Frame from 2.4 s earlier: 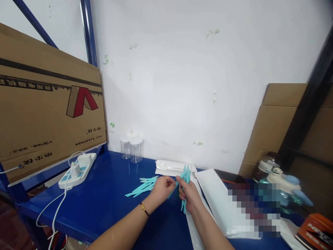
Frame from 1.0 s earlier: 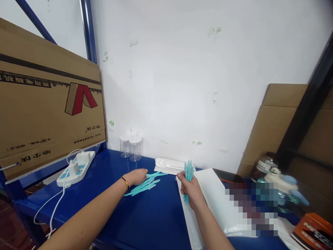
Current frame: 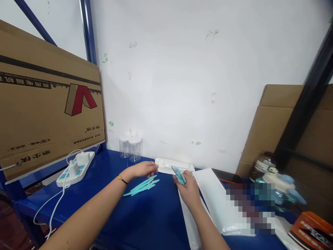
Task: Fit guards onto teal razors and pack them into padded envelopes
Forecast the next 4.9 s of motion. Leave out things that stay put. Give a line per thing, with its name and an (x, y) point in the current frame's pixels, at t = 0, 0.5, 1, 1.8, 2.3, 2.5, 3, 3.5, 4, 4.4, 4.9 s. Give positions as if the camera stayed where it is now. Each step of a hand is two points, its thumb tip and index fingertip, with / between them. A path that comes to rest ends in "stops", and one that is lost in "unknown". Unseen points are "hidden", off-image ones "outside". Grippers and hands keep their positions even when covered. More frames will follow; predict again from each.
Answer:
bunch of teal razors: (179, 176) (189, 177) (181, 183) (177, 182) (181, 175) (179, 174) (179, 175) (184, 178) (183, 177) (185, 181) (180, 175)
left hand: (157, 171)/(156, 176) (144, 176)/(144, 178) (167, 184)/(165, 176) (180, 198)/(179, 175) (185, 182)/(184, 188) (181, 179)/(181, 187) (181, 178)/(181, 184) (183, 182)/(184, 189) (183, 181)/(184, 190) (185, 186)/(185, 197) (181, 179)/(181, 187)
right hand: (176, 178)/(177, 184) (183, 170)/(180, 173) (174, 174)/(174, 182) (173, 174)/(170, 177) (179, 172)/(176, 175) (182, 173)/(180, 178) (184, 173)/(181, 174) (182, 172)/(182, 177) (184, 173)/(182, 176) (183, 173)/(180, 173) (184, 172)/(182, 179)

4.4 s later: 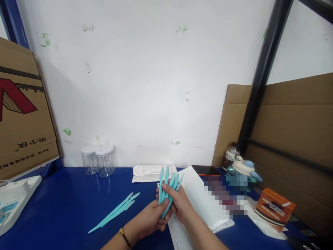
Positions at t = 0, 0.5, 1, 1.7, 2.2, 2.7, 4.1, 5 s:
bunch of teal razors: (168, 191) (162, 185) (163, 186) (163, 185) (164, 186) (164, 186) (167, 190) (189, 178)
left hand: (169, 198)/(169, 210) (163, 189)/(164, 198) (162, 189)/(165, 198) (163, 189)/(167, 196) (165, 191)/(165, 199) (165, 190)/(164, 198) (163, 187)/(169, 195) (153, 198)/(150, 186)
right hand: (164, 184)/(162, 183) (166, 181)/(164, 189) (167, 180)/(164, 184) (168, 180)/(165, 185) (165, 182)/(162, 185) (167, 181)/(164, 183) (167, 180)/(162, 184) (182, 172)/(182, 181)

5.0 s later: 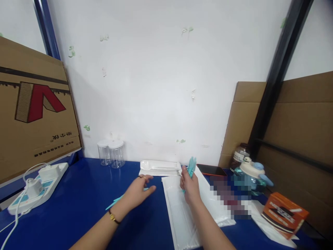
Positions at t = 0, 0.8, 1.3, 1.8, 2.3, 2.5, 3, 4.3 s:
bunch of teal razors: (190, 174) (222, 173) (213, 165) (188, 154) (168, 171) (176, 169) hidden hidden
white padded envelope: (160, 167) (165, 166) (169, 160) (164, 176) (164, 182) (164, 181) (150, 200) (151, 186)
left hand: (156, 188)/(154, 178) (161, 176)/(162, 159) (159, 169)/(163, 155) (161, 188)/(158, 171) (164, 195)/(158, 179) (164, 194)/(156, 179) (158, 193)/(156, 175) (152, 192)/(156, 186)
right hand: (183, 167)/(183, 175) (221, 161)/(217, 170) (211, 154)/(205, 159) (178, 147)/(176, 159) (160, 161)/(162, 157) (163, 160)/(166, 151) (162, 174)/(160, 156) (165, 217)/(161, 222)

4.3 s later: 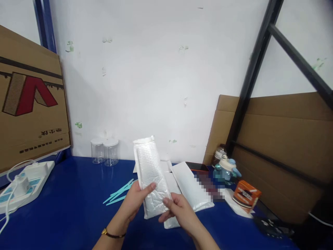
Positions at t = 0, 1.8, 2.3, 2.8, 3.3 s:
white padded envelope: (151, 177) (172, 194) (175, 195) (167, 192) (177, 193)
white padded envelope: (172, 196) (172, 196) (170, 202) (163, 199) (180, 193)
left hand: (154, 180)/(155, 177) (160, 179)/(152, 173) (173, 193)/(157, 172) (166, 186)/(151, 172) (173, 186)/(171, 175)
right hand: (164, 199)/(160, 205) (175, 192)/(178, 178) (185, 185)/(191, 176) (184, 187)/(189, 175) (186, 187)/(188, 175)

